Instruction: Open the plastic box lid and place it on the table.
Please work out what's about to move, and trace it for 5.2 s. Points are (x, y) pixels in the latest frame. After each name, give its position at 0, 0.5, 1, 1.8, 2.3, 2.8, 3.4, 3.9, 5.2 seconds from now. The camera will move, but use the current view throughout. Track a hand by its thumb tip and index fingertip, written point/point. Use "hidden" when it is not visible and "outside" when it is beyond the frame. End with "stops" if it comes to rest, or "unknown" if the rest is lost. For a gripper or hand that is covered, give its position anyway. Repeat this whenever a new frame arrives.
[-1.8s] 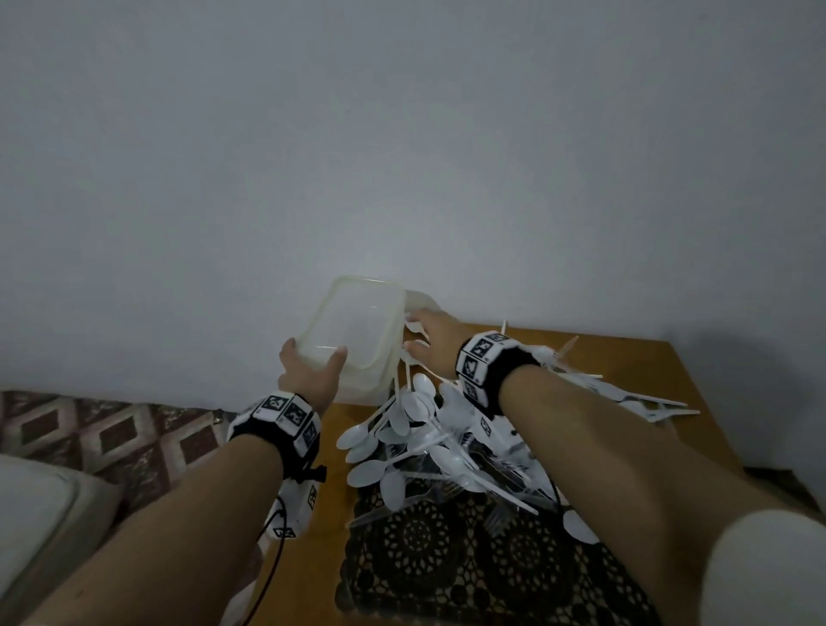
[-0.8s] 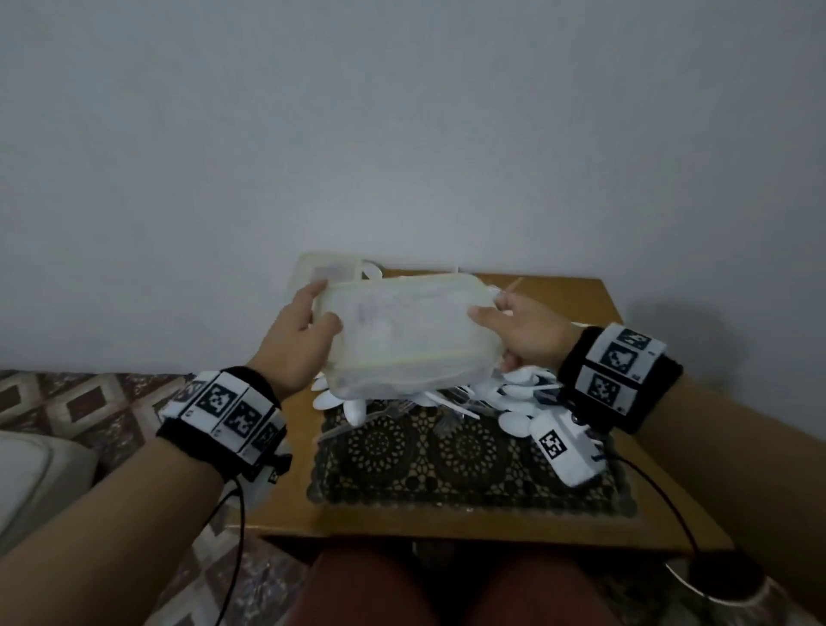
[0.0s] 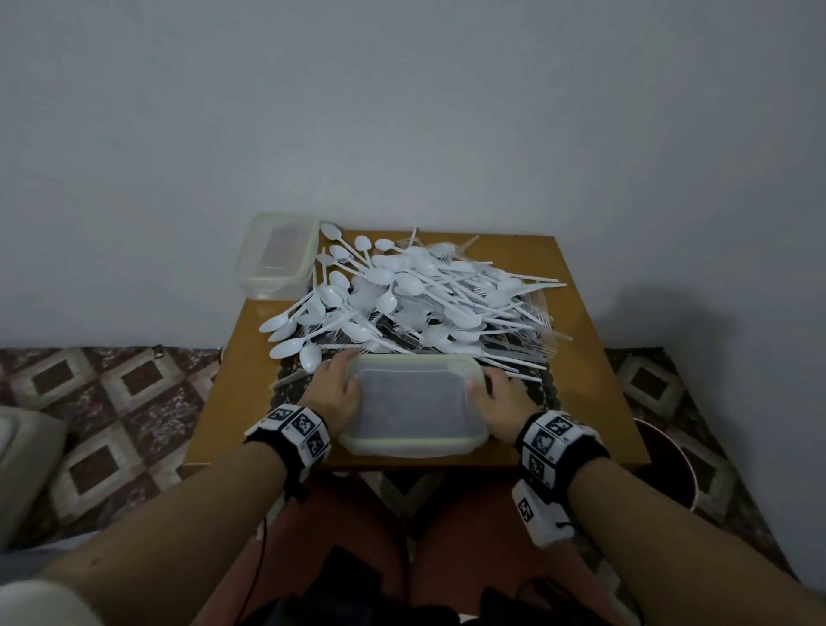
clear plastic box: (413, 413) (411, 413) (412, 414) (405, 423) (409, 419) (413, 417) (415, 464) (411, 411) (416, 411)
clear lid with green rim: (413, 400) (411, 402) (412, 403) (404, 412) (409, 409) (412, 400) (455, 418) (551, 375) (596, 394)
left hand: (357, 372)/(356, 347) (355, 363)/(362, 347) (364, 366)/(357, 346) (424, 401)/(385, 359) (387, 403)/(349, 357) (377, 416)/(336, 367) (384, 421)/(370, 401) (367, 400)/(356, 351) (354, 405)/(358, 353)
right hand: (467, 380)/(474, 369) (471, 374)/(470, 354) (457, 376)/(464, 373) (461, 384)/(470, 362) (461, 378)/(474, 379) (476, 389)/(483, 371) (509, 391)/(501, 374) (595, 420)/(617, 396) (615, 431)/(657, 426)

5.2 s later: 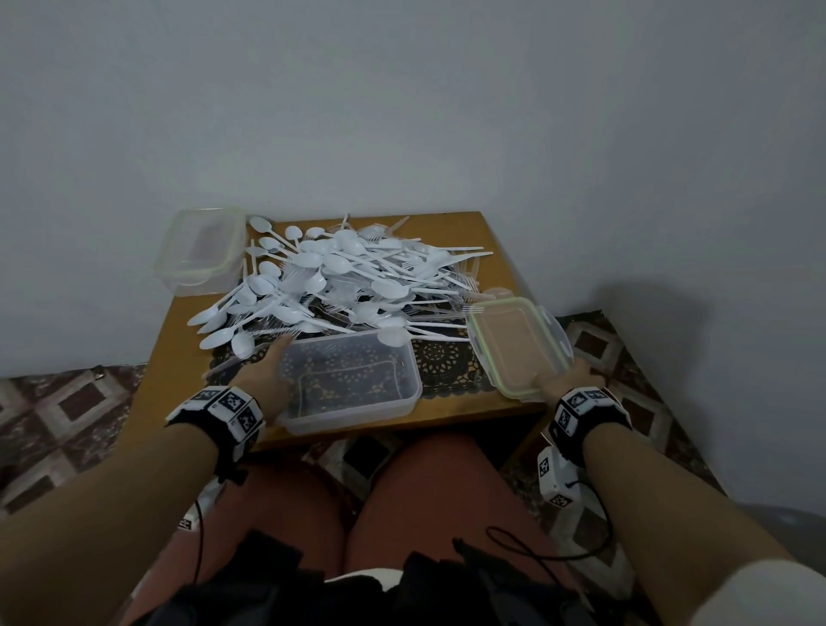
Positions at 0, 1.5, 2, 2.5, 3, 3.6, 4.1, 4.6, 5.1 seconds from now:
clear plastic box: (350, 381) (522, 335) stops
clear plastic box: (204, 257) (204, 257) (204, 257) (204, 247) (204, 245) (255, 190) (364, 343) (358, 380) (359, 380)
clear lid with green rim: (201, 241) (201, 241) (201, 241) (203, 236) (204, 234) (254, 181) (364, 327) (357, 369) (358, 369)
left hand: (286, 382)/(287, 332) (350, 405)/(349, 367) (275, 309)/(253, 291) (214, 270)/(169, 251) (197, 254)/(171, 248) (215, 219)/(178, 177) (291, 318)/(309, 288) (295, 346)/(294, 336) (294, 339)/(297, 333)
right hand: (536, 375)/(574, 367) (562, 350)/(579, 322) (468, 309)/(478, 311) (483, 331)/(489, 307) (486, 332)/(484, 308) (479, 327)/(483, 303) (419, 310)/(424, 301) (416, 350)/(407, 333) (410, 335)/(408, 320)

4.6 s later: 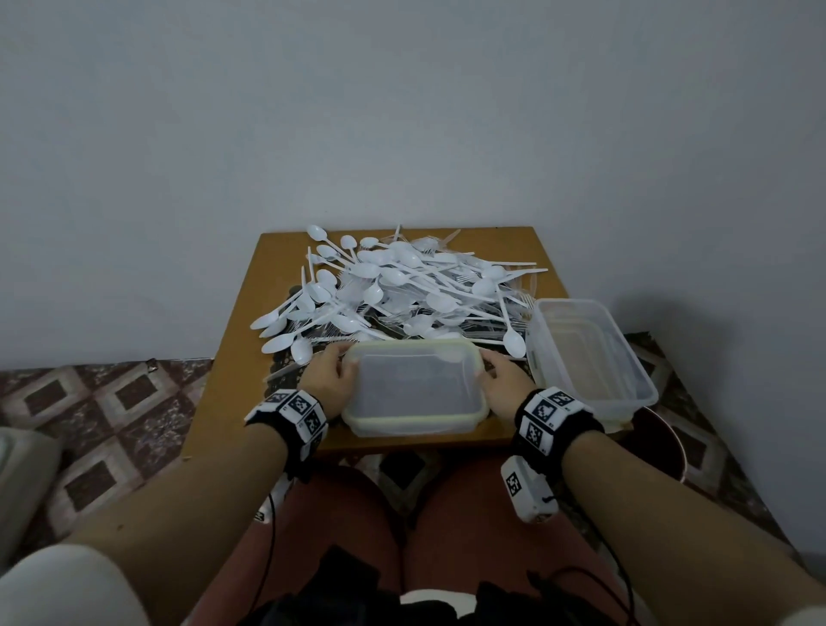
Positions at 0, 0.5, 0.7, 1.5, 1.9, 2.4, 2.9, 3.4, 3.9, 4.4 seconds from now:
left hand: (357, 356)/(354, 345) (354, 349)/(355, 342) (355, 348)/(357, 345) (413, 357)/(402, 331) (423, 365)/(392, 351) (408, 378)/(387, 334) (397, 389)/(374, 341) stops
right hand: (476, 368)/(466, 349) (470, 351)/(466, 335) (471, 352)/(465, 337) (461, 355)/(479, 323) (462, 358)/(478, 325) (459, 355)/(470, 333) (460, 402)/(477, 422) (456, 410)/(453, 430) (425, 424)/(420, 436) (424, 412)/(422, 430)

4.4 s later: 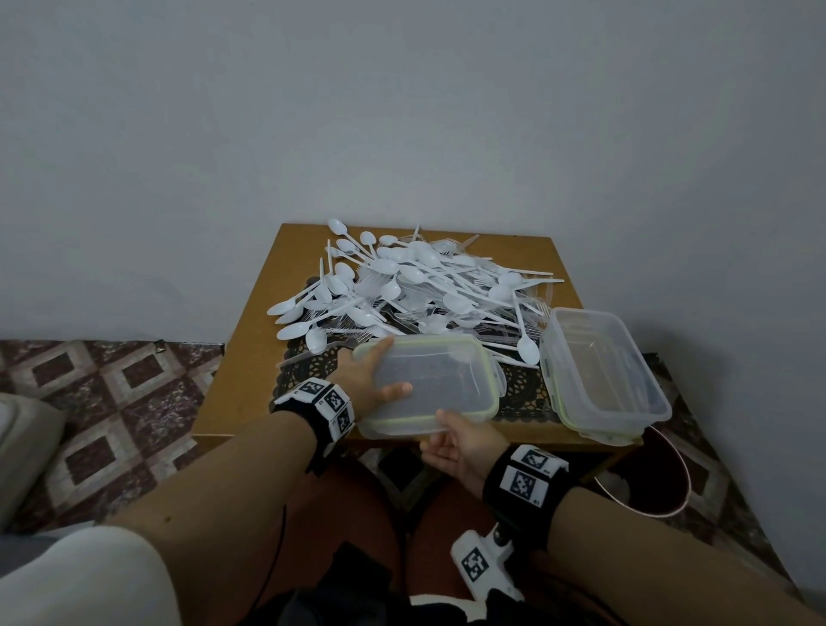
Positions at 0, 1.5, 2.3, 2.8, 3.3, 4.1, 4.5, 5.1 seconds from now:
clear plastic box: (426, 392) (421, 394) (448, 398) (461, 351) (409, 396) (418, 393) stops
clear lid with green rim: (427, 379) (437, 323) (333, 316) (402, 397) (409, 419) stops
bunch of white plastic spoons: hidden hidden hidden hidden (467, 355) (466, 353) (465, 355) (501, 297)
left hand: (411, 387)/(388, 336) (371, 317)/(359, 299) (260, 331)/(254, 302) (345, 373)/(341, 342) (347, 352)/(362, 394) (365, 398)/(354, 339) (363, 377)/(358, 356) (367, 337)/(351, 360)
right hand: (437, 409)/(433, 426) (512, 312)/(524, 310) (493, 396)/(483, 384) (507, 378)/(500, 357) (475, 402)/(459, 372) (496, 357)/(490, 357) (494, 352)/(495, 359) (499, 323)/(498, 319)

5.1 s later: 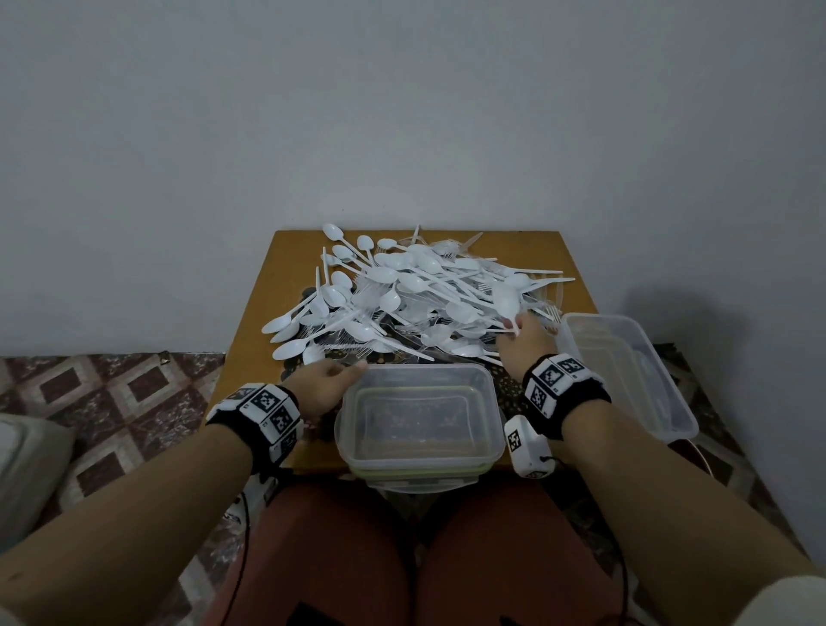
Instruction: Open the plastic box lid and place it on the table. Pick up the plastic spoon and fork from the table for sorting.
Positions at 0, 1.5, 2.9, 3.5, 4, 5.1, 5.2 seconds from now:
bunch of white plastic spoons: (277, 324) (278, 320) (319, 211) (321, 204) (292, 171) (287, 311) (288, 308)
bunch of white plastic spoons: (507, 306) (483, 318) (360, 235) (362, 228) (402, 170) (413, 264) (414, 254)
left hand: (365, 358)/(350, 380) (290, 326)/(257, 328) (333, 228)/(315, 237) (327, 215)/(316, 221) (307, 168)/(309, 191) (292, 332)/(284, 326) (290, 330)/(276, 331)
right hand: (506, 333)/(505, 328) (495, 330)/(498, 339) (363, 256)/(375, 247) (366, 255)/(378, 251) (405, 197)/(408, 203) (417, 283)/(427, 282) (416, 275)/(429, 275)

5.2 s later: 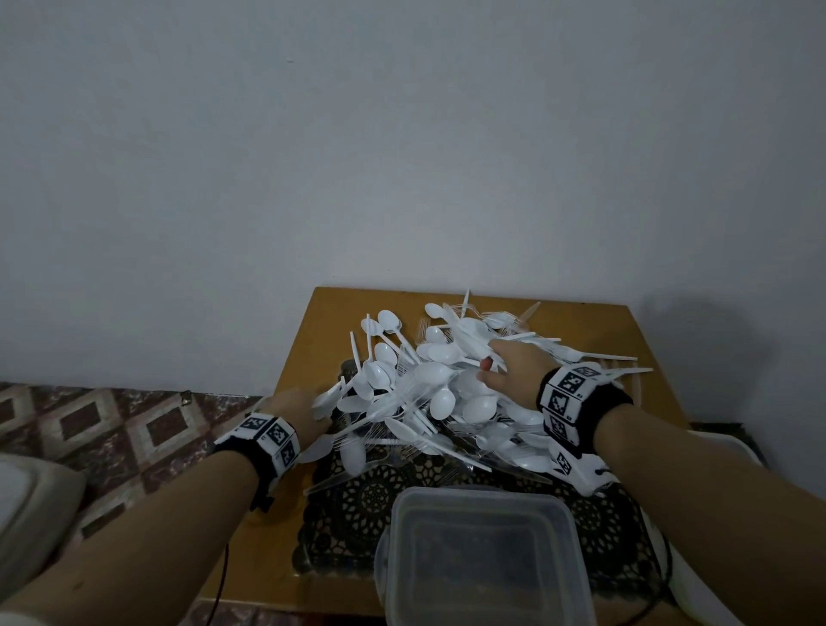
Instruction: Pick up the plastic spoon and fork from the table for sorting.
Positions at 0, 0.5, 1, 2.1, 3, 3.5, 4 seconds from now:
bunch of white plastic spoons: (328, 399) (322, 372) (395, 323) (413, 556) (535, 521) (514, 502) (556, 506)
bunch of white plastic spoons: (476, 345) (501, 330) (661, 344) (603, 561) (609, 593) outside (678, 587)
left hand: (326, 415)/(311, 419) (329, 379)/(307, 409) (437, 315)/(392, 352) (516, 564)/(483, 546) (592, 566)/(579, 510) (536, 530)/(555, 547) (594, 549)/(581, 560)
right hand: (477, 369)/(492, 371) (513, 350)/(524, 363) (631, 380)/(611, 413) (539, 622)/outside outside outside outside/(591, 617)

